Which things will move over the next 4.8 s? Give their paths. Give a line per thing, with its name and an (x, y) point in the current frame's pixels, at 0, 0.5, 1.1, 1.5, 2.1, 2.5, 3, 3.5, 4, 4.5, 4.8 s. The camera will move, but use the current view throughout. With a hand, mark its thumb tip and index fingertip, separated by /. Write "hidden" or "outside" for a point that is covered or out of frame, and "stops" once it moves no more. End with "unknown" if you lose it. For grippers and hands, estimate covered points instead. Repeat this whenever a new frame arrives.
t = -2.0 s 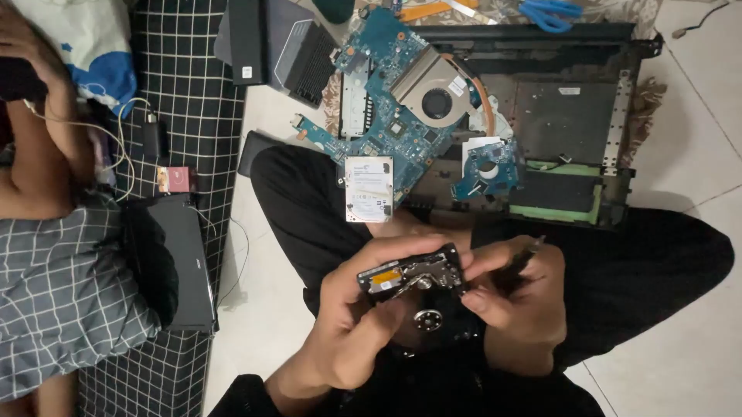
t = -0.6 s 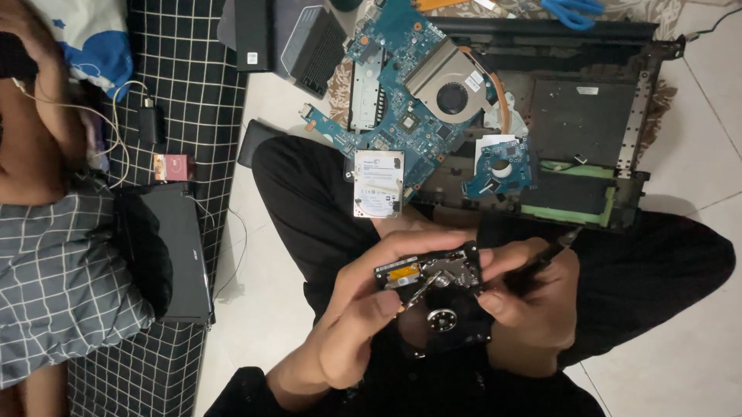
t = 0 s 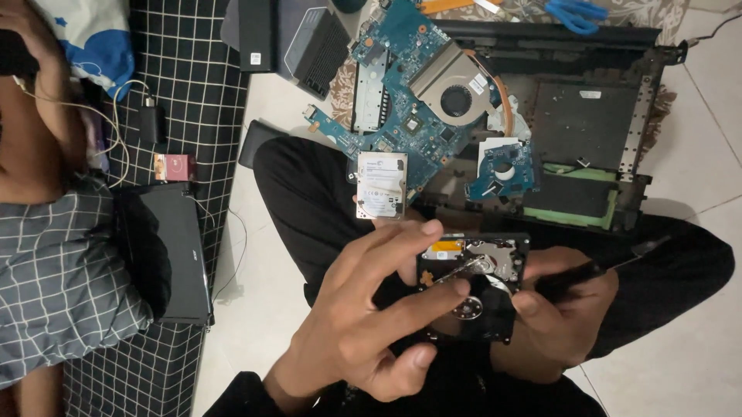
opened hard disk drive: (471, 290) (475, 296) (482, 294) (489, 290) (494, 286) (491, 293) (479, 307) (485, 349) (499, 289) (495, 275) (488, 273)
black screwdriver: (591, 269) (588, 257) (597, 251) (603, 253) (634, 272) (607, 254) (603, 286) (663, 331) (665, 319) (661, 328) (655, 331)
left hand: (433, 342)/(463, 293) (437, 348)/(461, 299) (435, 359)/(467, 301) (434, 366)/(469, 304) (356, 376)/(367, 270) (473, 375)/(459, 279) (424, 366)/(446, 244) outside/(444, 328) (448, 341)/(468, 304) (457, 317)/(481, 305) (467, 365)/(467, 279)
right hand: (522, 303)/(523, 276) (525, 295)/(523, 275) (538, 290)/(530, 284) (541, 290)/(539, 284) (550, 298)/(556, 287) (550, 295)/(549, 284) (518, 300)/(557, 292) (580, 397)/(565, 311) (550, 324)/(587, 287) (550, 329)/(585, 291) (535, 326)/(570, 296)

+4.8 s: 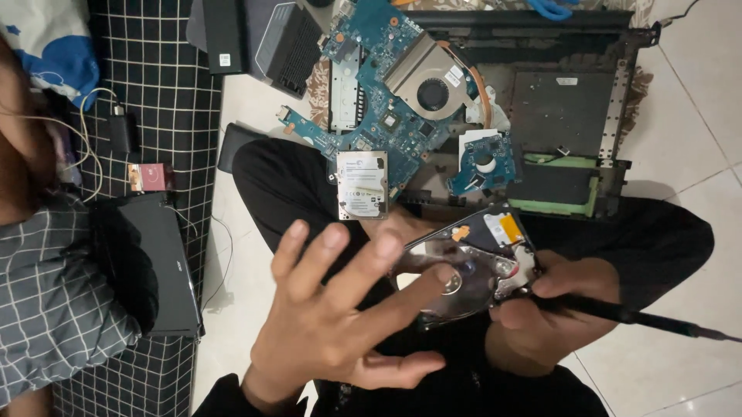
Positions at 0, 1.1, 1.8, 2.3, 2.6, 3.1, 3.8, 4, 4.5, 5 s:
opened hard disk drive: (466, 268) (473, 274) (474, 274) (477, 270) (481, 271) (485, 269) (488, 271) (490, 280) (419, 267) (417, 278)
black screwdriver: (626, 315) (630, 328) (628, 327) (636, 322) (637, 328) (644, 327) (645, 333) (652, 328) (490, 249) hidden
left hand: (449, 361)/(445, 275) (464, 388)/(468, 284) (469, 407)/(480, 306) (461, 405)/(465, 308) (456, 388)/(482, 290) (455, 390)/(466, 284) (462, 386)/(473, 292) (448, 396)/(460, 306) (390, 213)/(455, 212) (386, 223)/(466, 214)
right hand: (514, 318)/(546, 286) (517, 335)/(554, 302) (513, 329)/(546, 300) (527, 325)/(567, 295) (531, 331)/(567, 297) (533, 329)/(575, 301) (537, 333)/(575, 299) (544, 334)/(583, 303) (491, 281)/(475, 216) outside

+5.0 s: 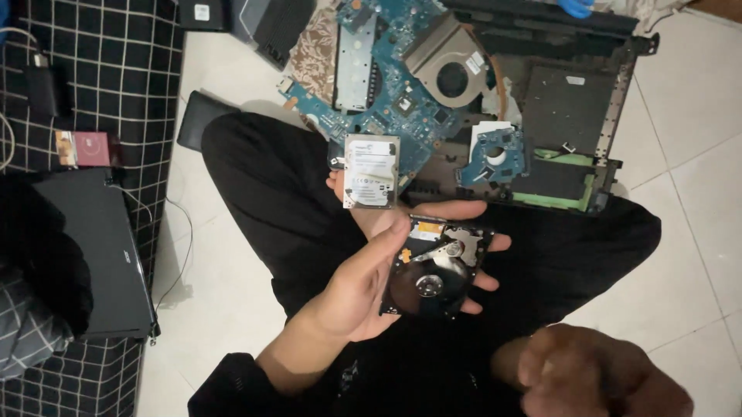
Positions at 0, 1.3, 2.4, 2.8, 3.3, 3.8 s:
opened hard disk drive: (436, 271) (419, 265) (425, 265) (425, 267) (427, 270) (429, 272)
black screwdriver: hidden (516, 350) (514, 358) (518, 349) (506, 355) (498, 357)
left hand: (406, 214)/(481, 205) (389, 207)/(469, 198) (400, 226)/(475, 200) (400, 237)/(480, 202) (435, 277)/(466, 204) (409, 265)/(479, 210)
right hand: (629, 404)/outside (505, 379)/(497, 342) (489, 365)/(486, 345) (520, 364)/(510, 345) (486, 376)/(485, 347) (478, 378)/(482, 360)

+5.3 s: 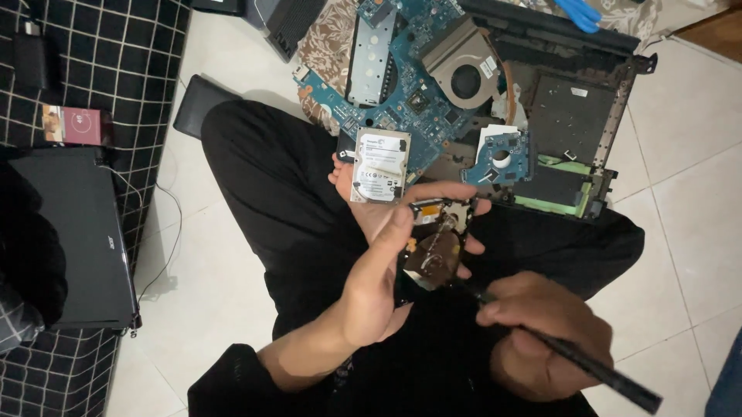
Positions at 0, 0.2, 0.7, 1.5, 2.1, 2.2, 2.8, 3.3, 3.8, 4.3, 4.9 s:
opened hard disk drive: (435, 249) (434, 249) (436, 251) (435, 249) (442, 253) (440, 249) (449, 251) (473, 248) (474, 252) (469, 244) (428, 255)
black screwdriver: (559, 345) (557, 345) (550, 346) (555, 336) (554, 340) (559, 331) (557, 337) (578, 326) (582, 333) (589, 329) (527, 309)
left hand: (403, 204)/(466, 189) (399, 207)/(465, 190) (408, 206)/(472, 189) (408, 207)/(472, 191) (416, 210)/(475, 197) (411, 210)/(473, 192) (434, 214)/(486, 203) (453, 252)/(504, 223) (448, 260)/(507, 225) (444, 254)/(502, 219) (404, 207)/(457, 205)
right hand: (512, 331)/(497, 312) (510, 331)/(499, 308) (504, 336)/(492, 314) (512, 325)/(499, 305) (521, 330)/(498, 314) (516, 316)/(509, 304) (513, 322)/(509, 315) (567, 328)/(565, 316) (548, 345)/(571, 325) (574, 304)/(562, 291) (501, 312)/(523, 298)

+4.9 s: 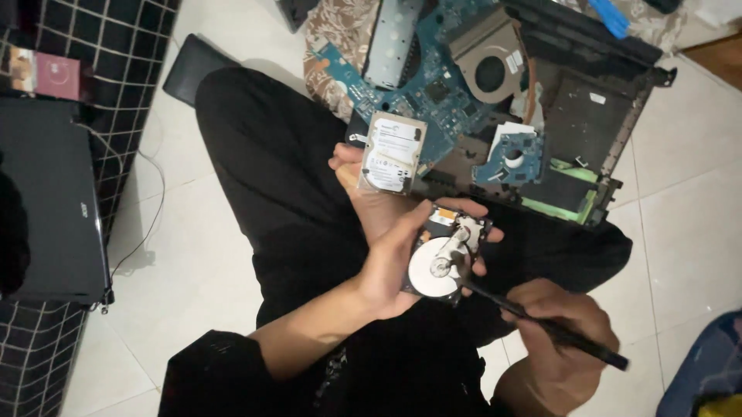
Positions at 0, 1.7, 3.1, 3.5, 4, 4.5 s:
opened hard disk drive: (446, 255) (468, 293) (468, 296) (469, 298) (472, 297) (476, 300)
black screwdriver: (540, 321) hidden (517, 385) (533, 415) outside hidden
left hand: (427, 202)/(482, 207) (475, 318)/(512, 255) (464, 332)/(506, 258) (465, 332)/(513, 268) (464, 332)/(515, 263) (462, 332)/(518, 264)

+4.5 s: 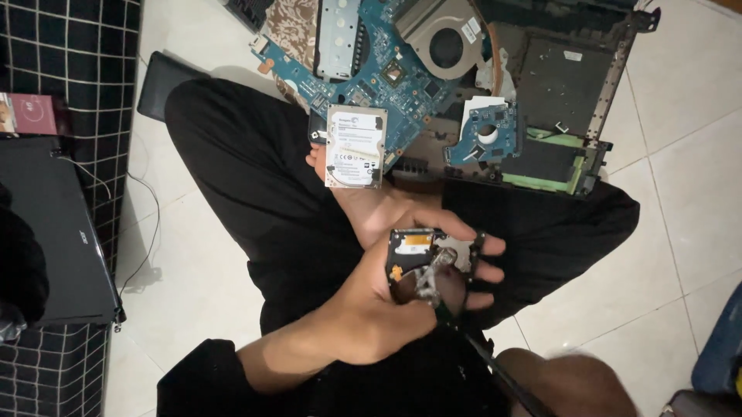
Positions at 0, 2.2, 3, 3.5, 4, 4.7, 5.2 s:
opened hard disk drive: (431, 279) (418, 250) (423, 261) (428, 268) (433, 284) (423, 285) (426, 295)
black screwdriver: hidden (586, 310) (493, 360) (495, 342) (481, 315) (514, 353) (511, 353)
left hand: (424, 313)/(467, 237) (402, 211)/(418, 191) (403, 219)/(424, 197) (405, 226)/(439, 200) (402, 231)/(447, 211) (433, 288)/(445, 223) (419, 278)/(456, 237)

